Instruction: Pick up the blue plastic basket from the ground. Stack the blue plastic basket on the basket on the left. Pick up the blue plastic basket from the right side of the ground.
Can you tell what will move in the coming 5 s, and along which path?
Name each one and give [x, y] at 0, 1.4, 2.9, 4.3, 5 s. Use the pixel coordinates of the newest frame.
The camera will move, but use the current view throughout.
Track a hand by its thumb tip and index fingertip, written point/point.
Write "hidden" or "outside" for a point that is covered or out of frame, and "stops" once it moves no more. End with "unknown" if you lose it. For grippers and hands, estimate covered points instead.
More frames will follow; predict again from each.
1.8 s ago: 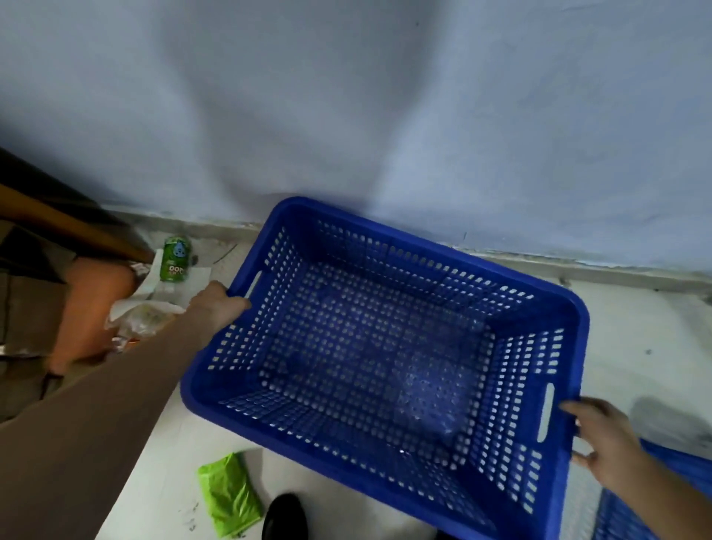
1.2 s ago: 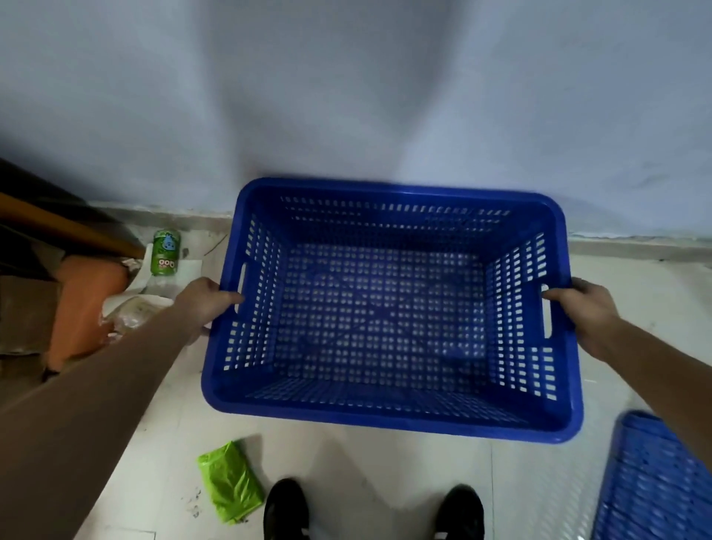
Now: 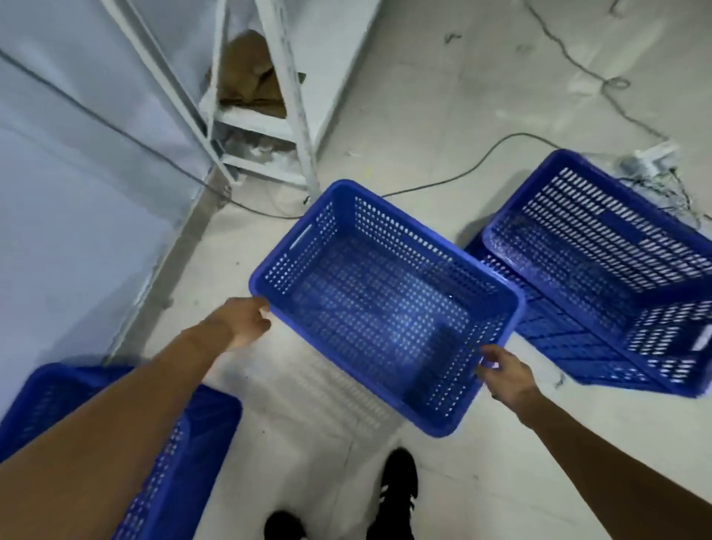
blue plastic basket: [384, 310] [361, 306] [49, 484] [70, 483] [101, 412]
left hand: [265, 321]/[269, 311] [262, 231]/[252, 233] outside outside [334, 383]/[332, 360]
right hand: [476, 373]/[477, 360] [507, 333]/[521, 334] outside outside [634, 350]/[620, 338]

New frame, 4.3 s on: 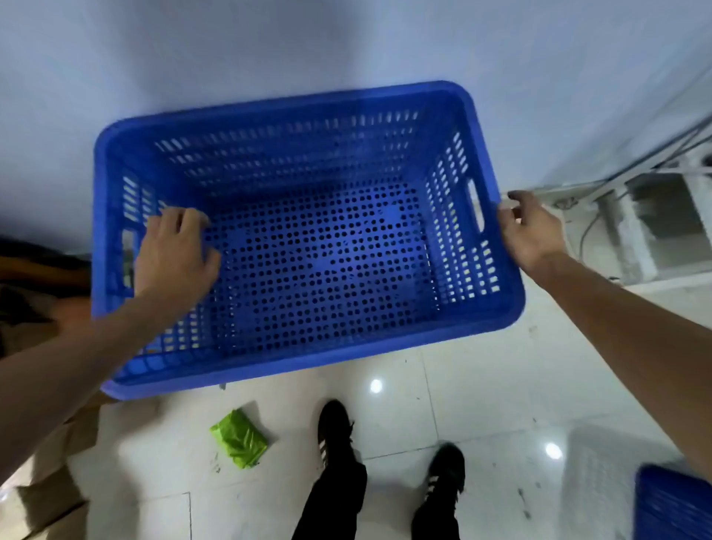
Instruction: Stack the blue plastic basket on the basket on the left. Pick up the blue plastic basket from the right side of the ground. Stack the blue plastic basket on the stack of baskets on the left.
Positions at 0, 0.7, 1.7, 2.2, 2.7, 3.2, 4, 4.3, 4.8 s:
blue plastic basket: [309, 243] [351, 225] stops
blue plastic basket with debris: [674, 504] [674, 504] outside outside outside outside hidden hidden hidden
left hand: [207, 249]/[196, 228] outside outside outside outside outside outside unknown
right hand: [501, 204]/[508, 198] outside outside outside outside outside unknown

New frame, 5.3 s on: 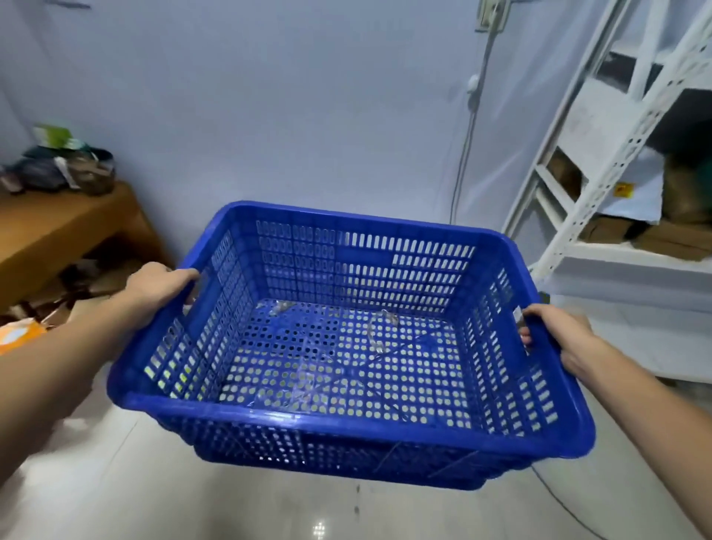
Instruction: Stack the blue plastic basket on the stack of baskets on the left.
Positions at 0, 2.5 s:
blue plastic basket with debris: [350, 345] [256, 191]
left hand: [201, 280]/[188, 301] [192, 180]/[187, 188]
right hand: [524, 316]/[524, 321] [333, 188]/[336, 191]

